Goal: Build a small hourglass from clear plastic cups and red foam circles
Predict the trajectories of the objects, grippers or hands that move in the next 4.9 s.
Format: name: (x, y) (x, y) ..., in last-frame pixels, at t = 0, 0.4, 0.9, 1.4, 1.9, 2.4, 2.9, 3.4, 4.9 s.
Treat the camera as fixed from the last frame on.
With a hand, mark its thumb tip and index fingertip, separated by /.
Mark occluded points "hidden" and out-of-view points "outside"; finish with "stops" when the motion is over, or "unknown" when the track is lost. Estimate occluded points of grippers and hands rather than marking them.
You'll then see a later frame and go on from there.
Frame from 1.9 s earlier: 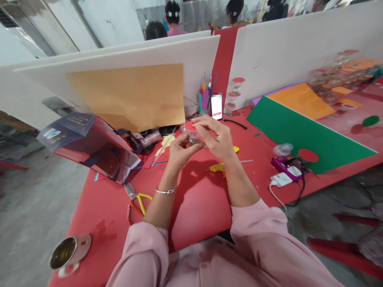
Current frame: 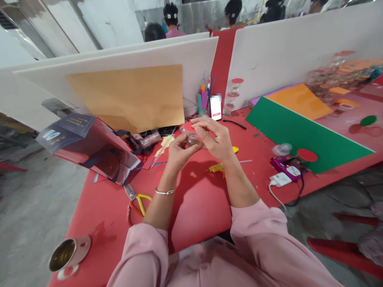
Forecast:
clear plastic cup hourglass with red foam ends: (192, 137) (192, 137) (192, 137) (192, 137) (192, 137) (192, 137) (192, 135) (184, 130) (176, 124)
left hand: (203, 144)/(199, 139) (203, 145)/(198, 139) (203, 144)/(199, 138) (203, 144)/(199, 139) (203, 144)/(199, 138) (203, 144)/(198, 139) (202, 144)/(198, 134) (195, 138)/(187, 130) (180, 133)/(181, 129)
right hand: (198, 129)/(192, 129) (198, 129)/(192, 129) (197, 129)/(192, 129) (197, 129)/(192, 129) (197, 129)/(191, 130) (197, 129)/(192, 129) (202, 128)/(192, 118) (188, 146)/(191, 114) (184, 140)/(182, 124)

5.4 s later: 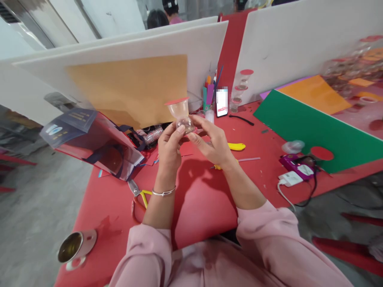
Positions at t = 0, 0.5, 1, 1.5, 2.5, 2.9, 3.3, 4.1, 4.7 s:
clear plastic cup hourglass with red foam ends: (181, 116) (188, 111) (193, 107) (209, 96) (245, 83) (244, 82) (237, 83) (241, 86) (256, 80)
left hand: (184, 126)/(186, 120) (180, 124)/(186, 121) (185, 125)/(188, 118) (184, 125)/(186, 118) (185, 125)/(189, 123) (186, 125)/(190, 125) (187, 126)/(191, 126) (199, 130)/(201, 128) (238, 117)/(232, 95)
right hand: (189, 137)/(186, 116) (201, 122)/(187, 114) (214, 112)/(188, 118) (227, 106)/(200, 112) (253, 105)/(218, 100) (263, 97)/(230, 100) (247, 103)/(236, 92) (225, 113)/(259, 80) (275, 92)/(250, 89)

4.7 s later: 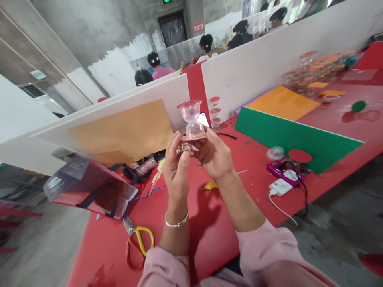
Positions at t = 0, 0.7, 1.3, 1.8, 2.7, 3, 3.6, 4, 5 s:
clear plastic cup hourglass with red foam ends: (192, 122) (179, 134) (173, 138) (167, 141) (168, 139) (167, 142) (163, 142) (163, 140) (159, 143)
left hand: (185, 150)/(181, 134) (171, 149)/(171, 140) (173, 148)/(172, 141) (172, 148)/(170, 143) (166, 146)/(167, 142) (178, 148)/(170, 144) (166, 147)/(164, 144) stops
right hand: (206, 128)/(195, 126) (191, 135)/(180, 135) (181, 142)/(178, 137) (176, 144)/(172, 140) (171, 154)/(174, 137) (175, 156)/(172, 139) (173, 156)/(172, 141) (169, 154)/(173, 140) (168, 160)/(169, 148)

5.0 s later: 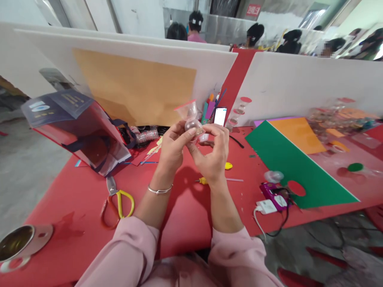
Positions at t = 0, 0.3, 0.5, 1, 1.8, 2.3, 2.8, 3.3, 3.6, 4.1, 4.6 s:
clear plastic cup hourglass with red foam ends: (190, 119) (189, 120) (189, 118) (194, 118) (195, 123) (198, 123) (198, 122) (199, 123) stops
left hand: (196, 130)/(189, 124) (193, 128)/(187, 123) (192, 127)/(186, 120) (194, 127)/(192, 122) (195, 127)/(195, 125) (196, 126)/(198, 122) (196, 127)/(196, 118) (199, 132)/(198, 122) (204, 136)/(203, 122) (206, 136)/(205, 124) (201, 132)/(203, 121)
right hand: (190, 141)/(201, 129) (188, 143)/(197, 126) (194, 141)/(198, 127) (196, 139)/(201, 127) (203, 137)/(203, 127) (200, 138)/(201, 126) (207, 135)/(202, 123) stops

